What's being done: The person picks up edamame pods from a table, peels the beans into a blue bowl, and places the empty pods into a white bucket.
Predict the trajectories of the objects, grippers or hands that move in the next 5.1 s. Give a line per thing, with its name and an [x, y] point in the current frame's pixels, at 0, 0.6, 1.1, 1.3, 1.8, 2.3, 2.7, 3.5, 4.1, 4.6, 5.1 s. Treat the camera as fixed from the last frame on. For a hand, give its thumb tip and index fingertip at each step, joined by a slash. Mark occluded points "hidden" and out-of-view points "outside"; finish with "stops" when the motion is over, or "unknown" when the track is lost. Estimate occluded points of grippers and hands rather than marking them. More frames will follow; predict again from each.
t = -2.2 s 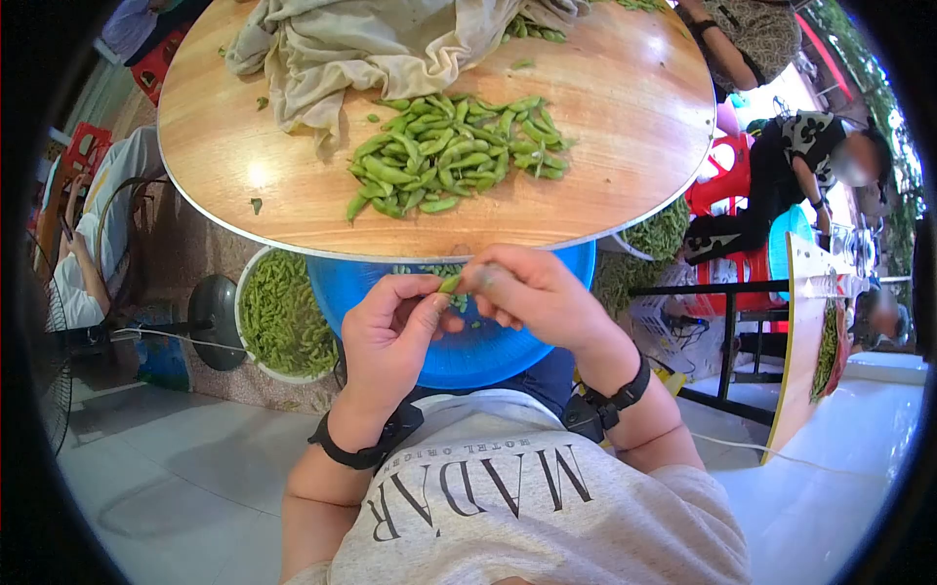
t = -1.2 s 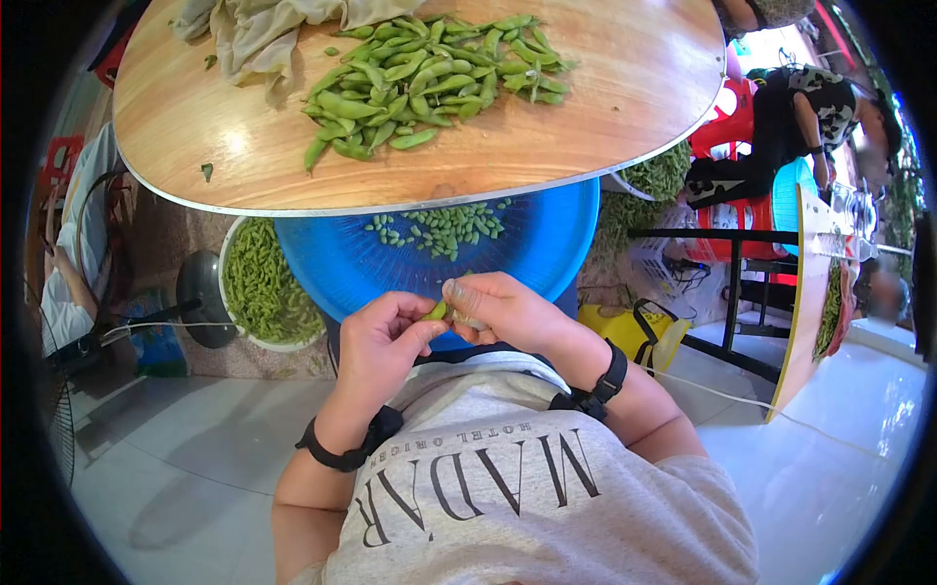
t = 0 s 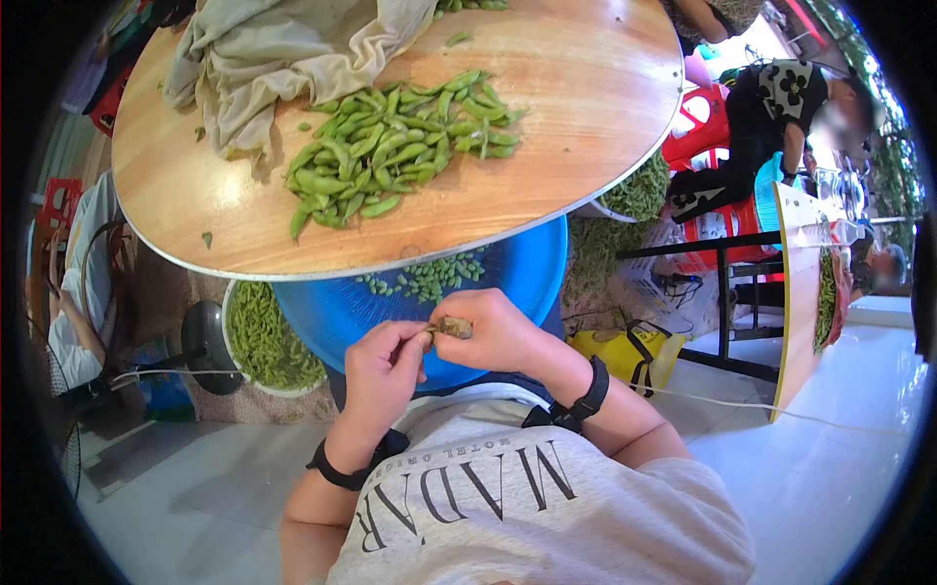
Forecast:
green edamame pod: hidden [459, 81] [424, 226] [412, 267] [408, 296] [411, 302] [412, 310] [427, 307] [339, 314] hidden hidden
green edamame pod: hidden hidden hidden hidden hidden hidden hidden hidden [501, 89] [520, 89] [433, 241]
left hand: [426, 336]/[427, 332] [251, 334]/[232, 315] [427, 256]/[408, 222] [414, 295]/[403, 276] [405, 317]/[404, 297] [394, 298]/[411, 304] [399, 316]/[409, 311] [419, 325]/[407, 298] [330, 327]/[332, 304] [331, 308]/[339, 291] [448, 255]/[451, 219]
right hand: [439, 342]/[434, 322] [464, 86]/[464, 73] [441, 217]/[433, 219] [441, 243]/[434, 280] [416, 277]/[423, 308] [414, 308]/[423, 307] [435, 307]/[438, 295] [452, 306]/[461, 288] [510, 264]/[507, 257] [544, 104]/[546, 115] [466, 247]/[457, 254]

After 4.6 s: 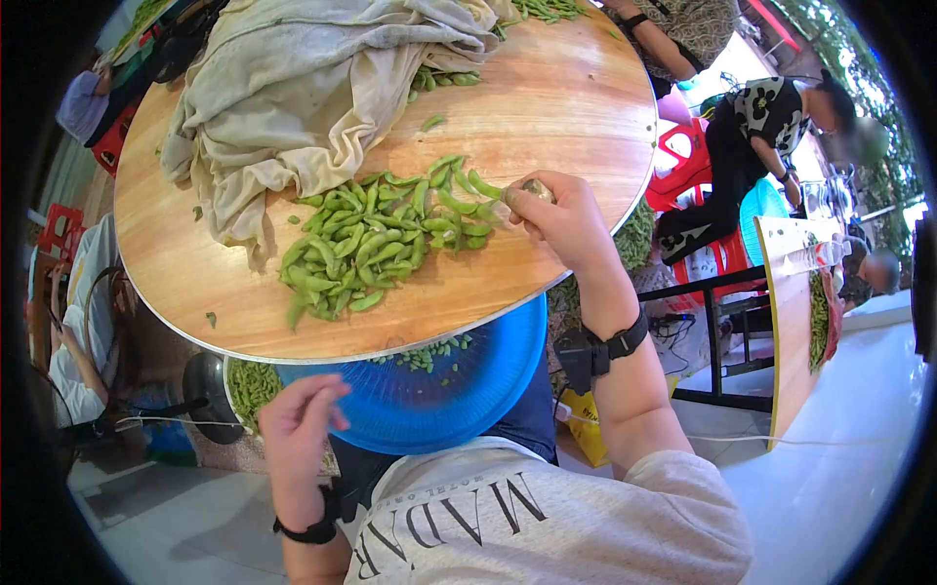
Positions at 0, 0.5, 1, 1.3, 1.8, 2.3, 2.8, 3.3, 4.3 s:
green edamame pod: [486, 186] [408, 349] [391, 384] [392, 387] [403, 396] [416, 403] [408, 385] [435, 380] hidden
left hand: [327, 392]/[334, 377] [422, 358]/[425, 324] [397, 395]/[390, 366] [401, 393]/[394, 368] [393, 382]/[407, 391] [409, 398]/[416, 400] [405, 391]/[404, 385] [425, 391]/[426, 383] [397, 360]/[409, 346]
right hand: [510, 196]/[514, 204] [440, 346]/[433, 349] [396, 362]/[396, 389] [398, 365]/[402, 388] [411, 389]/[420, 394] [427, 388]/[428, 380] [446, 373]/[450, 359] [444, 383]/[441, 369] [458, 298]/[448, 282]

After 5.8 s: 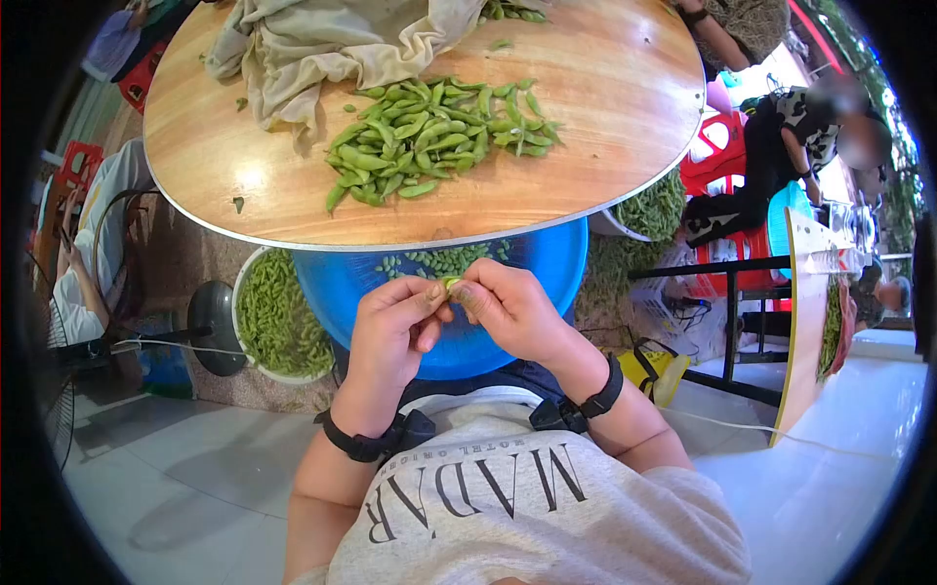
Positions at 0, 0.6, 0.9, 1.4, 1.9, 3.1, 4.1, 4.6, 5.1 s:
green edamame pod: [533, 104] [533, 104] [533, 104] [533, 104] [504, 84] [441, 293] [453, 302] [455, 307] [460, 300]
left hand: [434, 285]/[443, 292] [441, 306]/[447, 308] [440, 295]/[430, 270] [435, 295]/[432, 275] [260, 309]/[253, 294] [438, 304]/[435, 295] [454, 312]/[449, 307] [450, 306]/[455, 315] [460, 305]/[456, 315]
right hand: [458, 289]/[464, 298] [467, 302]/[464, 286] [460, 309]/[465, 291] [479, 296]/[485, 291] [509, 84]/[509, 74] [443, 276]/[453, 302] [465, 290]/[470, 310] [466, 315]/[481, 313] [464, 317]/[467, 295]

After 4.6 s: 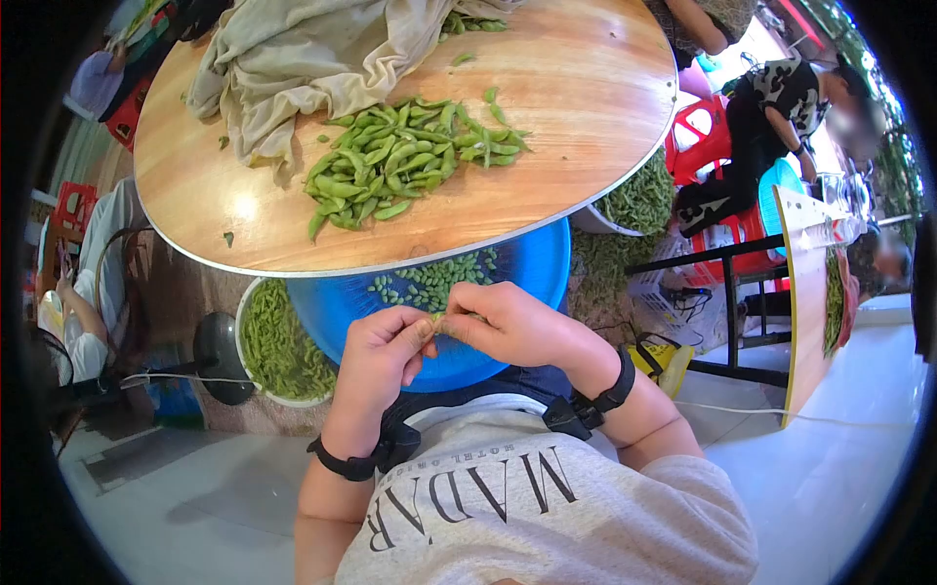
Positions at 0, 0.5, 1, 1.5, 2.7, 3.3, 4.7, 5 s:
green edamame pod: [436, 320] [440, 312] [269, 353] hidden hidden hidden hidden hidden
green edamame pod: [505, 148] [505, 148] [498, 137] [457, 233] [429, 296] [433, 310] [399, 305] [363, 293]
left hand: [430, 320]/[435, 328] [436, 318]/[435, 327] [276, 341]/[269, 332] [454, 245]/[462, 230] [423, 310]/[418, 295] [416, 301]/[427, 297] [404, 315]/[402, 297] [372, 296]/[364, 285]
right hand: [445, 327]/[460, 324] [441, 329]/[444, 308] [512, 140]/[518, 131] [483, 230]/[477, 229] [431, 278]/[432, 305] [451, 310]/[449, 315] [499, 142]/[504, 131] [502, 134]/[502, 122]

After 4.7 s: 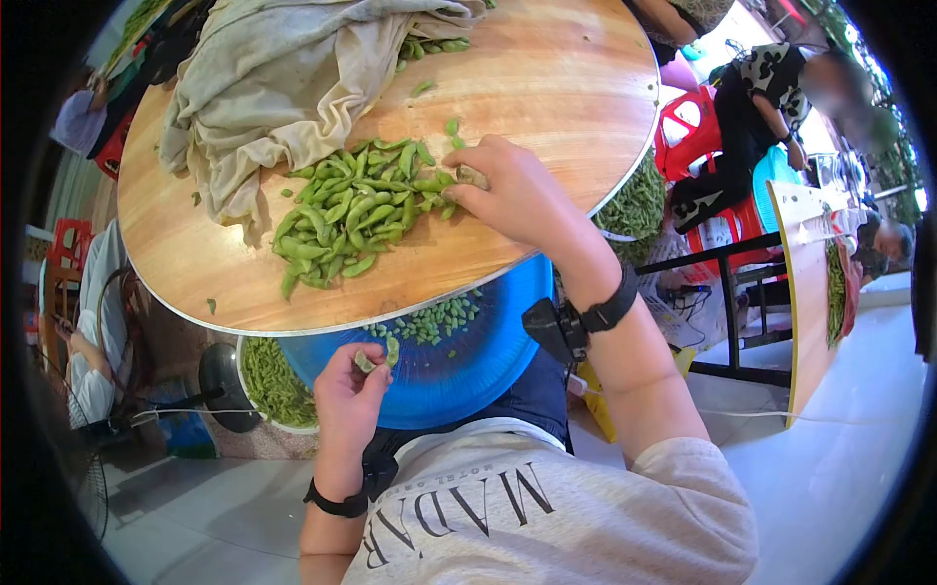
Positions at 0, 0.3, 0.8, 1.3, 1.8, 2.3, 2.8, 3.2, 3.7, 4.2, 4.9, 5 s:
green edamame pod: [378, 355] [340, 348] [375, 371] hidden hidden hidden hidden hidden hidden hidden hidden hidden
green edamame pod: hidden hidden [470, 192] [468, 190] [440, 292] [409, 359] [402, 364] [404, 358] [418, 364] [426, 367] [411, 350] [410, 349]
left hand: [383, 367]/[379, 350] [349, 353]/[339, 342] [391, 369]/[391, 354] [258, 414]/[237, 389] [427, 326]/[417, 296] [406, 382]/[398, 363] [399, 383]/[393, 365] [399, 367]/[408, 362] [408, 370]/[417, 362] [415, 375]/[424, 366] [406, 358]/[405, 341] [405, 356]/[405, 339]
right hand: [459, 187]/[464, 172] [459, 181]/[458, 167] [403, 382]/[411, 368] [474, 197]/[479, 183] [461, 283]/[461, 274] [411, 343]/[418, 375] [396, 352]/[408, 379] [401, 357]/[414, 373] [429, 359]/[431, 352] [436, 354]/[432, 342] [420, 376]/[430, 365] [421, 368]/[431, 360]

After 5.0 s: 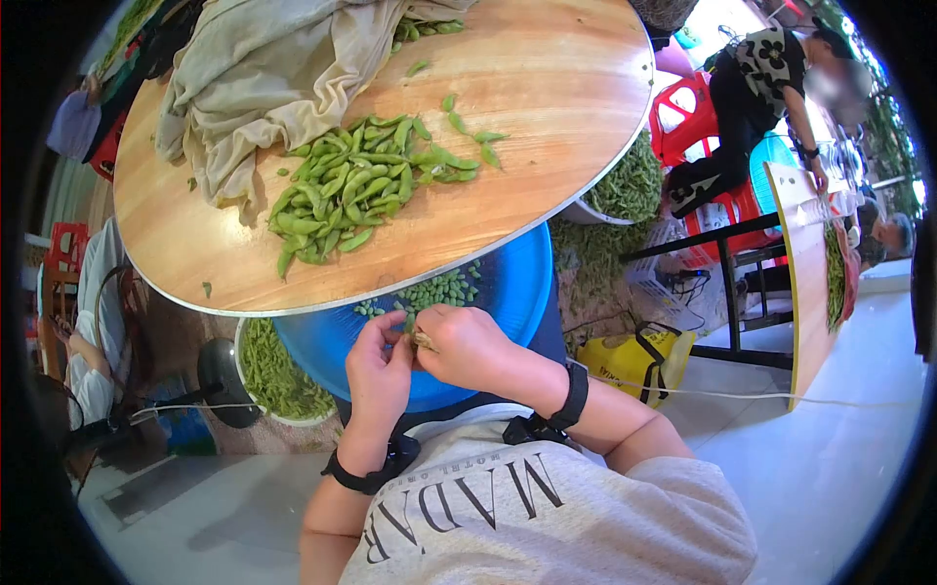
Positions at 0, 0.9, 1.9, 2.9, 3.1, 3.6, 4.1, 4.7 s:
green edamame pod: [488, 136] [430, 260] [380, 335] [412, 348] [388, 340] hidden hidden hidden
green edamame pod: [489, 155] [489, 155] [489, 155] [489, 155] [489, 155] [491, 153] [398, 316] [373, 344]
left hand: [404, 334]/[403, 317] [404, 295]/[410, 273] [372, 347]/[370, 343] [400, 338]/[408, 343] [383, 342]/[384, 336] [279, 366]/[269, 345] [390, 331]/[396, 306] [364, 361]/[355, 350]
right hand: [420, 346]/[430, 337] [451, 261]/[448, 263] [371, 325]/[391, 355] [416, 346]/[415, 336] [441, 335]/[438, 320] [499, 148]/[502, 148] [402, 320]/[401, 303] [360, 329]/[383, 362]

